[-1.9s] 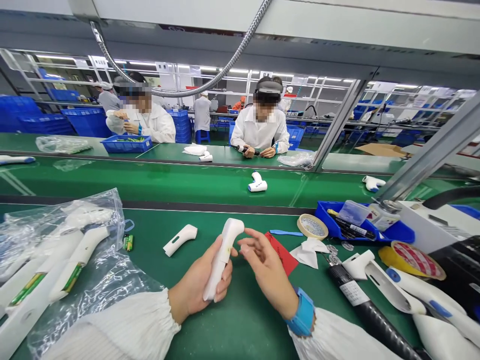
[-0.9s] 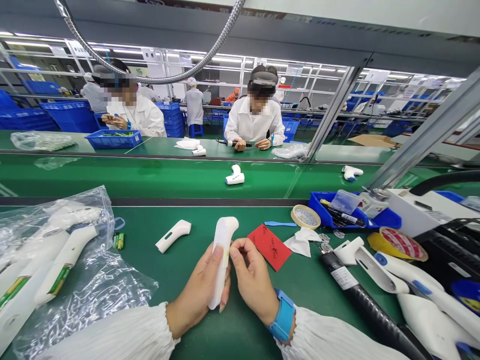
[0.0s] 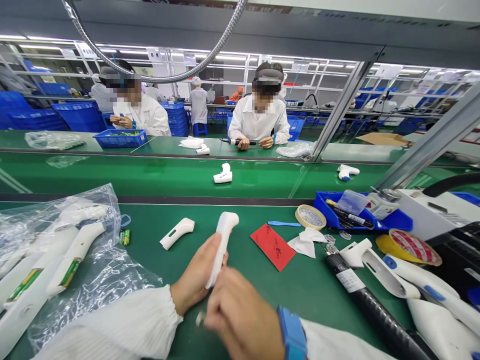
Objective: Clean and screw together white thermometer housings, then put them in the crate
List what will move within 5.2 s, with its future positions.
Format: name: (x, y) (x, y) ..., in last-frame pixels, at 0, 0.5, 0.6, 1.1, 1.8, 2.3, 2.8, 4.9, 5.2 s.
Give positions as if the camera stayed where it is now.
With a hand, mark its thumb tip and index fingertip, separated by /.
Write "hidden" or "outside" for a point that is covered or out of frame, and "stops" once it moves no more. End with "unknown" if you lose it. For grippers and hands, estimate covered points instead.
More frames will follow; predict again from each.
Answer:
white thermometer housing: (221, 247) (222, 250) (225, 252) (231, 269) (231, 272) (230, 271) (232, 271) (229, 267) (229, 272)
small piece of masking tape: (200, 319) (261, 237) (265, 229) (256, 216) (255, 218) (255, 218) (256, 217) outside hidden
left hand: (220, 232)/(229, 244) (228, 245)/(232, 241) (232, 250)/(236, 243) (239, 261)/(244, 259) (239, 263)/(243, 261) (239, 262)/(241, 261) (240, 262)/(242, 261) (242, 260)/(237, 252) (238, 258)/(240, 256)
right hand: (215, 302)/(217, 313) (267, 236)/(264, 248) (276, 229)/(268, 238) (252, 240)/(256, 219) (251, 240)/(254, 221) (251, 240)/(256, 221) (251, 240)/(256, 220) outside (360, 305)/(367, 312)

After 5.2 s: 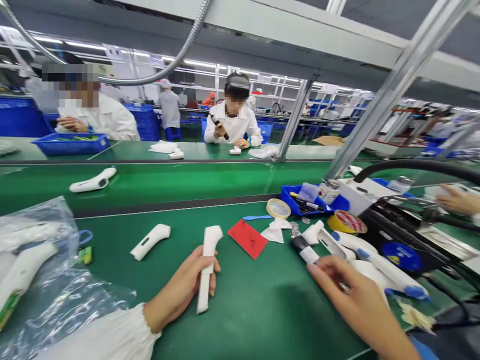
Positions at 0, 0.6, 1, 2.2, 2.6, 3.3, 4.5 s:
right hand: (313, 271)/(318, 276) (219, 231)/(212, 227) (220, 231)/(214, 227) (221, 232)/(214, 228) (221, 233)/(216, 226) (344, 283)/(339, 267) (337, 278)/(318, 285)

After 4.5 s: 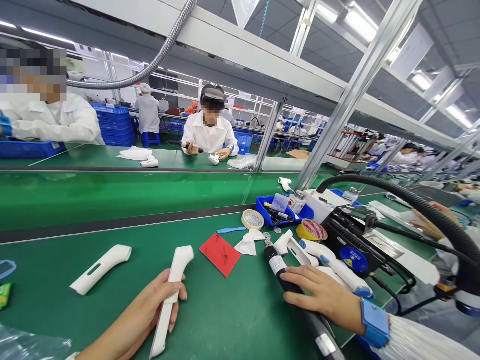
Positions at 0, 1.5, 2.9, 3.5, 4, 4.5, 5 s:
white thermometer housing: (171, 298) (165, 286) (163, 279) (164, 279) (164, 279) (167, 281) (169, 285)
black electric screwdriver: (299, 299) (278, 196) (253, 252) (251, 258) (250, 258) (246, 263) (232, 264)
left hand: (183, 276)/(186, 279) (182, 271)/(180, 269) (181, 278)/(183, 263) (182, 279)/(183, 267) (182, 278)/(183, 267) (166, 259)/(186, 268) (169, 259)/(188, 272)
right hand: (301, 289)/(285, 298) (270, 191)/(278, 189) (252, 247)/(245, 231) (249, 253)/(242, 235) (248, 254)/(242, 236) (243, 266)/(238, 242) (228, 266)/(225, 241)

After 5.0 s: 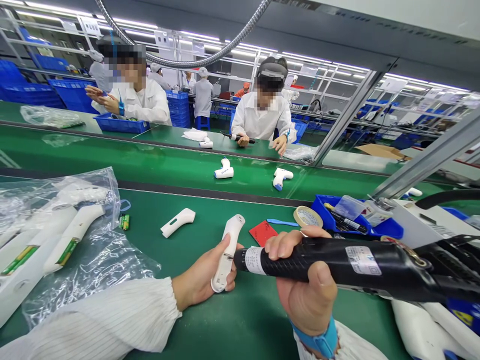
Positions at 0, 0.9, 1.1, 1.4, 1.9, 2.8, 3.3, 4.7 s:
white thermometer housing: (227, 253) (226, 254) (226, 253) (226, 254) (226, 252) (229, 254) (228, 254) (218, 243)
black electric screwdriver: (330, 263) (310, 256) (310, 252) (310, 257) (313, 257) (360, 204) (360, 203) (344, 251)
left hand: (229, 231)/(243, 248) (229, 233)/(235, 253) (229, 234)/(235, 255) (230, 233)/(236, 254) (231, 233)/(237, 253) (247, 251)/(242, 247) (247, 250)/(241, 245) (238, 248)/(232, 240)
right hand: (320, 262)/(309, 234) (296, 252)/(290, 239) (298, 249)/(292, 238) (292, 255)/(289, 231) (297, 255)/(293, 243) (349, 190)/(356, 191) (351, 190)/(357, 191) (349, 239)/(328, 230)

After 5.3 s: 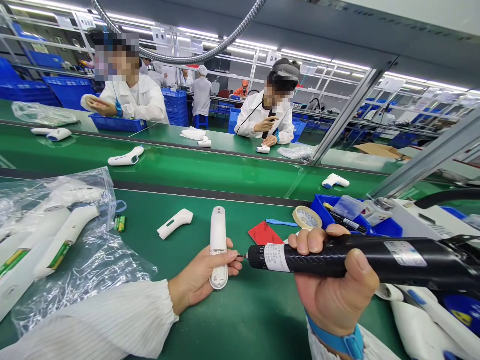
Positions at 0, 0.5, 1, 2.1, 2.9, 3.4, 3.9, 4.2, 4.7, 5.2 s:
white thermometer housing: (218, 247) (218, 246) (214, 242) (214, 242) (209, 267) (68, 335) (43, 347) outside (177, 247) (191, 245)
black electric screwdriver: (351, 260) (350, 265) (344, 279) (315, 291) hidden hidden hidden hidden (342, 297) (342, 297)
pair of green batteries: (120, 223) (120, 223) (120, 223) (120, 223) (120, 223) (120, 223) (117, 222) (115, 222) (196, 257) (196, 258)
left hand: (238, 251)/(234, 244) (237, 251)/(233, 243) (231, 240)/(229, 244) (233, 241)/(228, 246) (228, 249)/(222, 253) (74, 294)/(103, 290) (47, 312)/(82, 297) (44, 331)/(65, 304) (170, 224)/(191, 219) (183, 226)/(201, 218)
right hand: (358, 250)/(335, 235) (353, 255)/(334, 239) (347, 282)/(322, 253) (285, 305)/(282, 276) unknown

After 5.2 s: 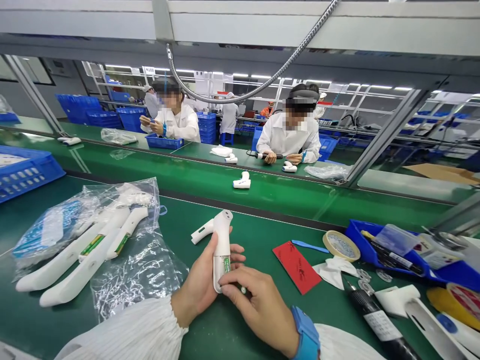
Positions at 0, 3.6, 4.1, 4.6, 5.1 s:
white thermometer housing with green batteries: (126, 231) (126, 231) (126, 231) (138, 226) (266, 267)
left hand: (217, 232)/(231, 228) outside (87, 247)/(81, 240) (138, 234)/(132, 216) (269, 287)/(269, 258)

